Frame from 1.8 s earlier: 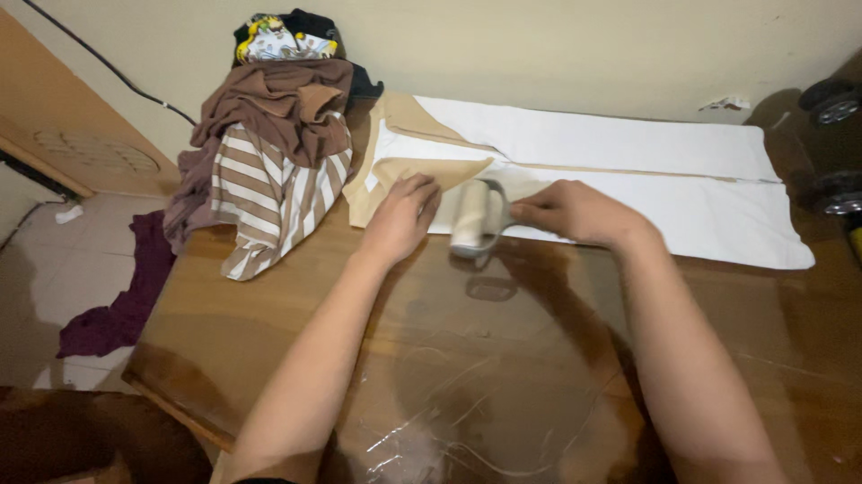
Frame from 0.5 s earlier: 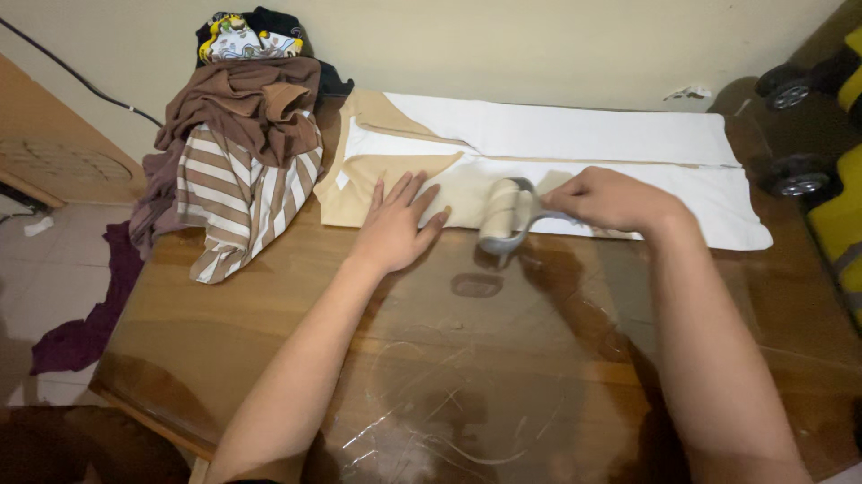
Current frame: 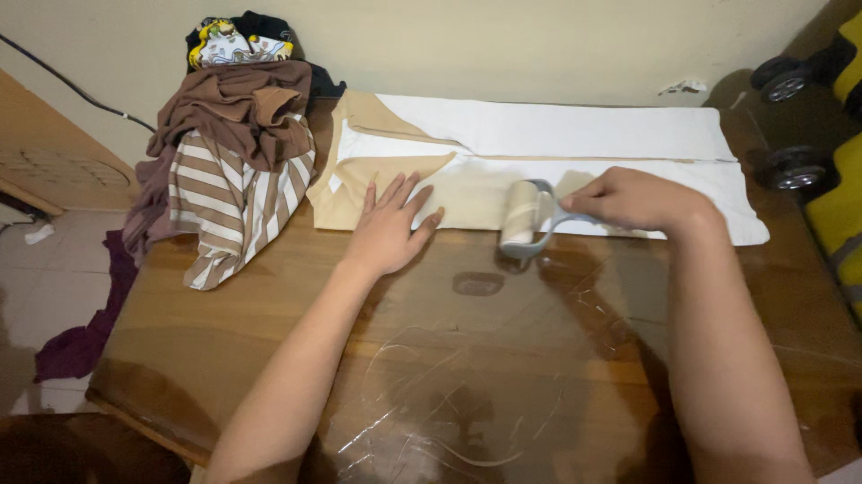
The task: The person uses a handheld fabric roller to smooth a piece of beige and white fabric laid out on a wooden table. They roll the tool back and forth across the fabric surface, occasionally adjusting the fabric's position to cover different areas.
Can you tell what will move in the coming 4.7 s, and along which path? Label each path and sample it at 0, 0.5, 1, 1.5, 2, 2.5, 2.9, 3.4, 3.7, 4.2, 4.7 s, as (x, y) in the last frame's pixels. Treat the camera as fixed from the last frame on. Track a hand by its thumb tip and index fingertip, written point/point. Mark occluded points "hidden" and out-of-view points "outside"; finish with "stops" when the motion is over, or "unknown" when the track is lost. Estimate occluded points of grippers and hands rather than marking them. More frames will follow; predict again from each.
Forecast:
lint roller with gray handle: (531, 216) (520, 217) (499, 211) (534, 214) (578, 218) (578, 220) (545, 212) (554, 215) (558, 217) (576, 216) (617, 223)
right hand: (563, 208)/(572, 216) (554, 202)/(553, 206) (531, 201)/(532, 209) (564, 204)/(571, 210) (612, 210)/(624, 213) (616, 210)/(629, 213) (577, 206)/(581, 212) (588, 206)/(593, 210) (602, 212)/(596, 218) (623, 207)/(619, 213) (663, 212)/(664, 215)

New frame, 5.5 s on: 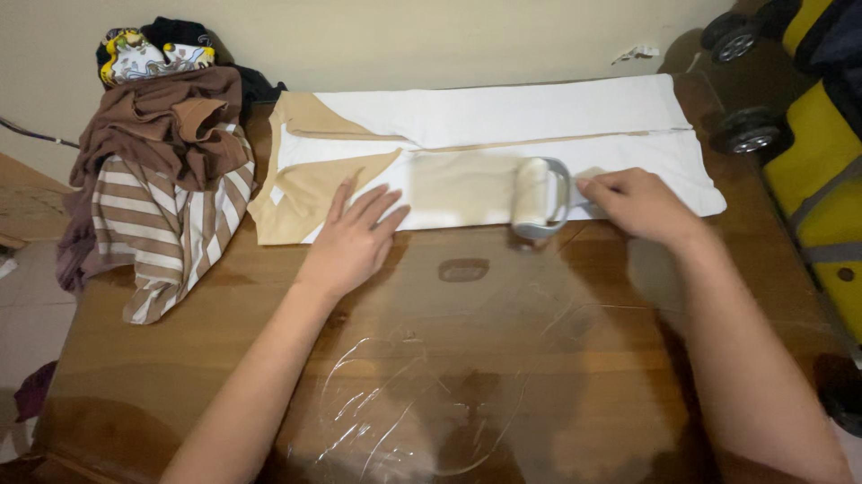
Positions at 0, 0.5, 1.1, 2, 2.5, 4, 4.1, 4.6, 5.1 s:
lint roller with gray handle: (541, 198) (595, 200) (599, 196) (693, 206) (691, 202) (712, 178) (709, 180) (721, 183) (748, 207)
left hand: (388, 236)/(403, 207) (527, 224)/(534, 201) (537, 209)/(534, 185) stops
right hand: (584, 185)/(587, 193) (641, 195)/(655, 202) (646, 193)/(647, 199) (741, 201)/(750, 204) (741, 198)/(751, 200) (773, 176)/(790, 193) (762, 179)/(783, 196) (770, 184)/(793, 201) (797, 199)/(815, 213)

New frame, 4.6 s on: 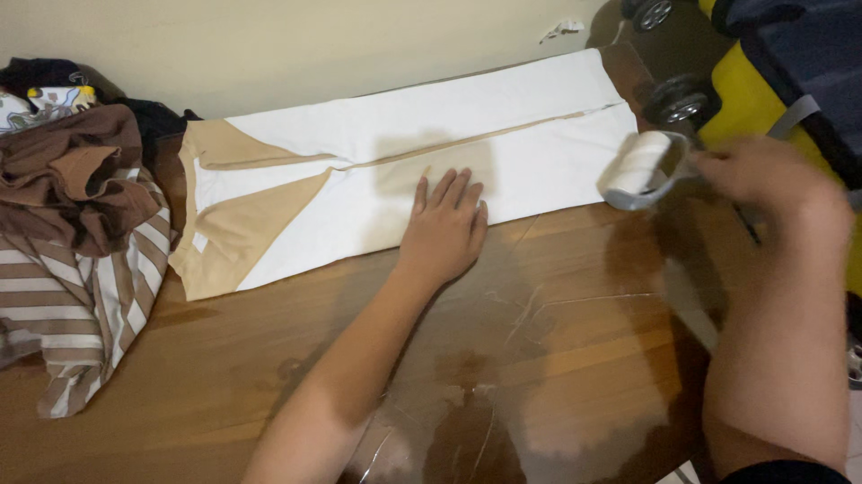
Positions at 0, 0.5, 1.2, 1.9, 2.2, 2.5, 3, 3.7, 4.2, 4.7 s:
lint roller with gray handle: (648, 168) (677, 186) (474, 229) (426, 263) (425, 296) (430, 291) stops
white and beige shirt: (409, 169) (409, 169) (409, 169) (409, 169) (409, 169) (409, 169) (409, 169) (399, 170) (365, 183) (347, 185)
left hand: (480, 213)/(475, 188) (481, 214)/(475, 189) (414, 198)/(413, 177) (393, 183)/(397, 167) (402, 187)/(400, 171) (425, 193)/(414, 175) (555, 235)/(540, 194) (601, 186)/(598, 191) (514, 173)/(508, 161) (434, 201)/(406, 181)
right hand: (694, 161)/(716, 174) (720, 171)/(737, 181) (518, 211)/(542, 239) (472, 262)/(472, 257) (472, 293)/(465, 273) (486, 252)/(480, 245) (579, 102)/(604, 72) (585, 97)/(608, 96) (466, 47)/(486, 33) (415, 117)/(432, 115)

